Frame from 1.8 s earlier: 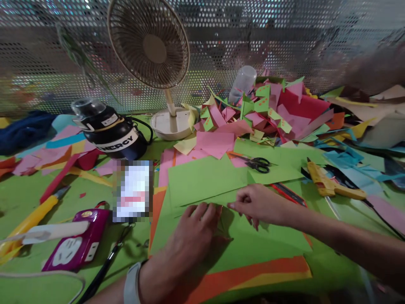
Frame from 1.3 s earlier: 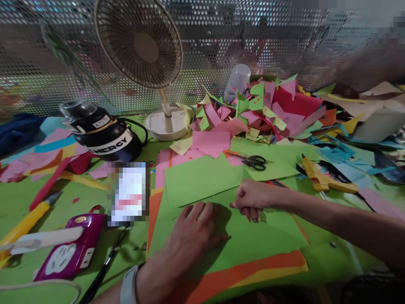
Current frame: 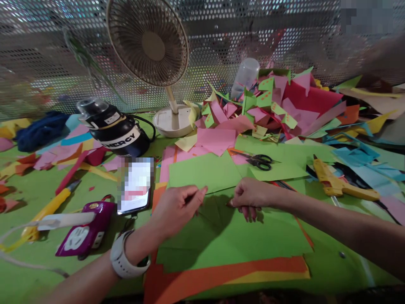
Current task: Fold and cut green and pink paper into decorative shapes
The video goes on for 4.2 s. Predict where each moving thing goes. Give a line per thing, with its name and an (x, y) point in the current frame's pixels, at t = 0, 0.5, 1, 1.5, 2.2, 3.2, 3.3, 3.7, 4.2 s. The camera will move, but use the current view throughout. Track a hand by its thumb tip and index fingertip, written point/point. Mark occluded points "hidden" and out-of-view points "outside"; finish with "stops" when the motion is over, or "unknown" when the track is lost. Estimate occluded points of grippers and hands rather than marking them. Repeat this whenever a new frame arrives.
folded green paper shape: (221, 205) (217, 209) (216, 203) (215, 200) (218, 198) (220, 193) stops
left hand: (206, 191)/(200, 209) (216, 241)/(215, 190) (215, 216)/(216, 193) (206, 202)/(207, 206) (205, 212)/(216, 206) (207, 204)/(217, 198) (208, 204)/(217, 199) (204, 210)/(218, 200) (219, 224)/(220, 198)
right hand: (223, 207)/(242, 211) (220, 221)/(234, 226) (219, 205)/(222, 210) (217, 204)/(224, 208) (221, 202)/(220, 201) (231, 197)/(224, 192) (233, 195)/(224, 192) (237, 195)/(225, 194) (243, 194)/(223, 191)

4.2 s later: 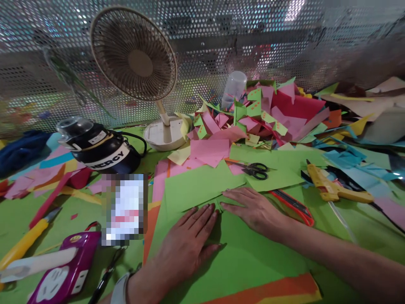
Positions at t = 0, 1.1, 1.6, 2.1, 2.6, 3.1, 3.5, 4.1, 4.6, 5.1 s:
left hand: (219, 245)/(218, 214) (216, 244)/(217, 212) (218, 243)/(217, 211) (220, 247)/(213, 221) (220, 245)/(217, 217) (220, 247)/(218, 216) (221, 246)/(214, 224) (220, 242)/(217, 218) (211, 216)/(198, 237) (218, 216)/(205, 240)
right hand: (241, 207)/(221, 206) (239, 208)/(221, 207) (237, 213)/(221, 211) (235, 216)/(221, 211) (254, 221)/(252, 223) (314, 146)/(306, 146) (216, 215)/(237, 220) stops

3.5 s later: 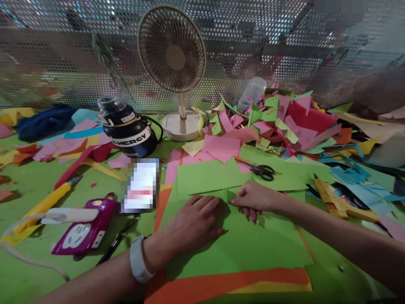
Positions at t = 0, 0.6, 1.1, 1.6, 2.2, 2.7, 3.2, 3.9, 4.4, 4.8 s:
folded green paper shape: (226, 198) (224, 197) (224, 199) (226, 198) (223, 197) (227, 189) (230, 179) (234, 175) (236, 182) (235, 184)
left hand: (224, 232)/(219, 213) (224, 229)/(222, 208) (219, 203)/(205, 220) (225, 205)/(212, 224) (209, 194)/(197, 208) (227, 198)/(224, 182) (227, 189)/(222, 180) (234, 185)/(223, 182) (231, 181)/(228, 189) (241, 189)/(230, 191)
right hand: (224, 204)/(242, 212) (221, 203)/(240, 211) (222, 206)/(241, 212) (221, 205)/(241, 211) (226, 196)/(239, 196) (230, 192)/(236, 195) (236, 180)/(238, 181) (237, 175)/(238, 176) (237, 179)/(241, 176) (237, 181)/(239, 178)

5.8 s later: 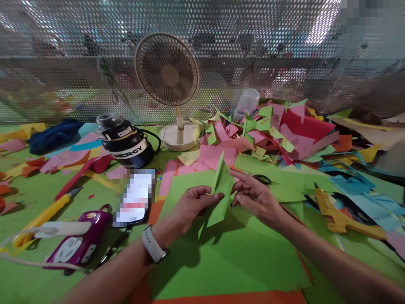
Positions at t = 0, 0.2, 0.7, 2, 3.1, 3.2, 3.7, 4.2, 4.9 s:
folded green paper shape: (218, 194) (219, 196) (221, 195) (225, 209) (225, 211) (225, 211) (226, 210) (216, 220) (213, 220)
left hand: (226, 197)/(217, 200) (226, 198)/(216, 202) (224, 201)/(214, 201) (230, 206)/(220, 196) (229, 204)/(214, 192) (229, 205)/(214, 192) (224, 200)/(215, 193) (216, 208)/(212, 196) (207, 205)/(209, 187)
right hand: (235, 195)/(225, 175) (232, 197)/(222, 194) (229, 202)/(222, 200) (226, 199)/(223, 181) (224, 201)/(230, 205) (224, 201)/(229, 205) (227, 198)/(227, 184) (221, 206)/(217, 203) (223, 217)/(216, 220)

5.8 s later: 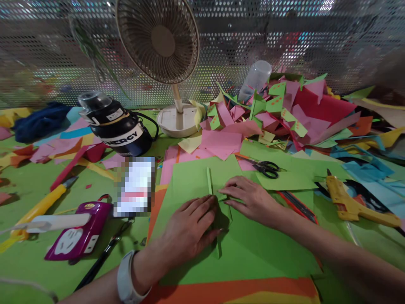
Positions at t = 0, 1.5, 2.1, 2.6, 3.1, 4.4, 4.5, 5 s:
left hand: (219, 229)/(219, 212) (224, 234)/(218, 206) (224, 234)/(218, 204) (223, 235)/(218, 204) (223, 234)/(218, 204) (225, 204)/(208, 210) (223, 204)/(207, 211) (214, 202)/(207, 206)
right hand: (226, 201)/(219, 195) (221, 192)/(224, 195) (221, 191)/(224, 193) (222, 192)/(223, 185) (224, 191)/(222, 184) (225, 191)/(218, 184) stops

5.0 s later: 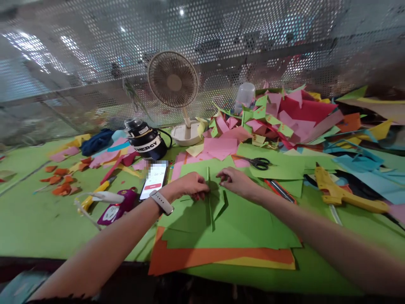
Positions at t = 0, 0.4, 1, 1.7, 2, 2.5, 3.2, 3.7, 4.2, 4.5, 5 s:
left hand: (210, 190)/(205, 193) (206, 187)/(207, 185) (209, 191)/(212, 185) (217, 228)/(217, 195) (216, 221)/(215, 194) (212, 215)/(214, 198) (210, 212)/(212, 201) (210, 211)/(211, 197) (213, 215)/(213, 198) stops
right hand: (222, 184)/(216, 179) (220, 182)/(221, 181) (222, 194)/(221, 188) (267, 134)/(265, 136) (221, 193)/(221, 186) (221, 197)/(221, 189) (220, 196)/(218, 189) (217, 193)/(219, 191) (220, 194)/(216, 191) (221, 190)/(214, 194) (223, 193)/(215, 196)

